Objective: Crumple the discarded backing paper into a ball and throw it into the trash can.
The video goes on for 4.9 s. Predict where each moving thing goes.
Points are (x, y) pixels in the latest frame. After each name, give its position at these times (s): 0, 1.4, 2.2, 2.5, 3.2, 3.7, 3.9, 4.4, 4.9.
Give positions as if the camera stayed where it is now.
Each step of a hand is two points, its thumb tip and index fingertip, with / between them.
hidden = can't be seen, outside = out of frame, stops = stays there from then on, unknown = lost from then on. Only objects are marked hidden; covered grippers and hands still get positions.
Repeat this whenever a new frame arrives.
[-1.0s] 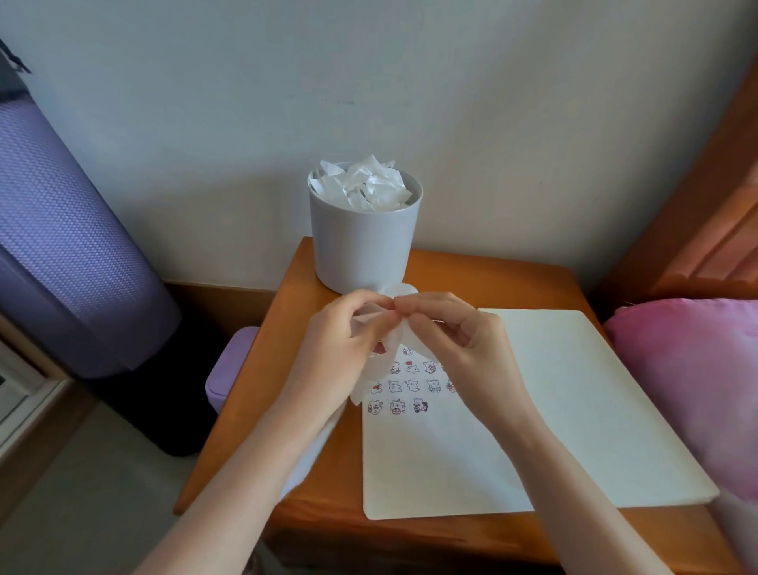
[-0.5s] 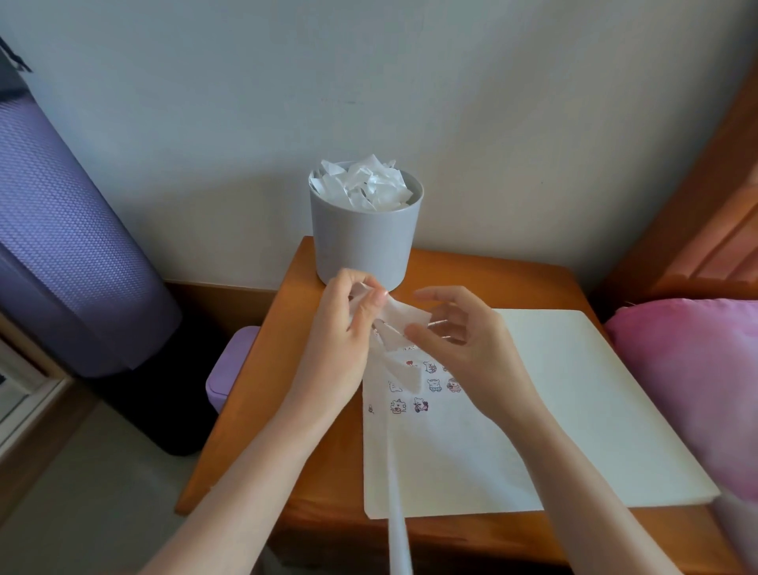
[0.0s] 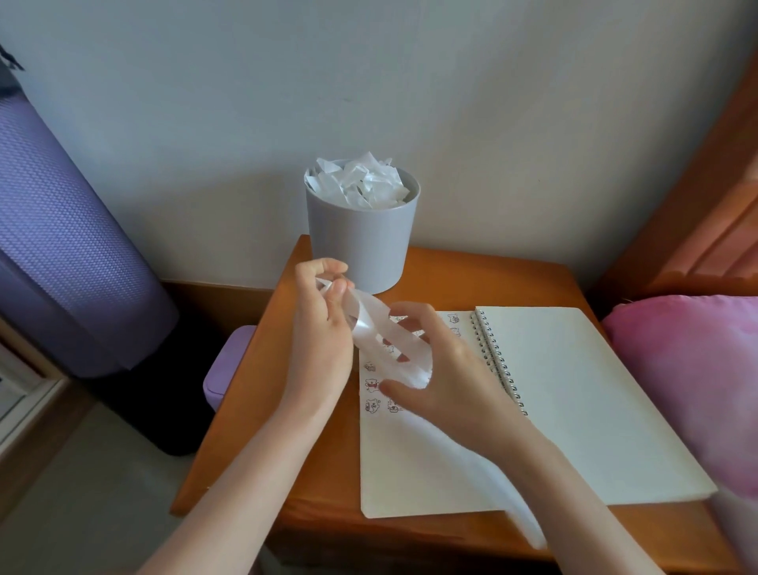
white backing paper strip: (381, 337) (387, 321) (384, 331) (390, 336) (396, 335) (396, 328) (391, 319) (385, 325) (401, 312)
left hand: (341, 275)/(346, 260) (377, 280)/(377, 282) (378, 288)/(394, 291) (393, 296)/(383, 291) (398, 284)/(392, 294) (407, 303)/(416, 276) (402, 297)/(402, 279) (383, 294)/(416, 286) (400, 297)/(402, 287)
right hand: (372, 382)/(380, 308) (395, 335)/(392, 310) (393, 338)/(395, 327) (408, 340)/(414, 330) (415, 328)/(404, 311) (407, 321)/(415, 318) (406, 315)/(392, 309) (377, 347)/(381, 312) (405, 317)/(407, 292)

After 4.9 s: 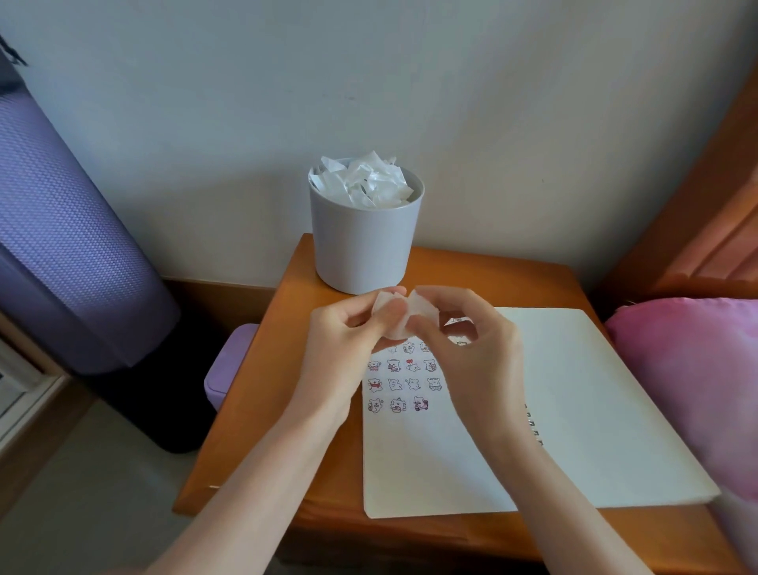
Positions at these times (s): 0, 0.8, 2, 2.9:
left hand: (405, 297)/(406, 287) (395, 299)/(398, 284) (405, 305)/(403, 302) (388, 296)/(399, 285)
right hand: (409, 317)/(412, 292) (401, 313)/(399, 283) (412, 314)/(396, 295) (385, 180)/(378, 183)

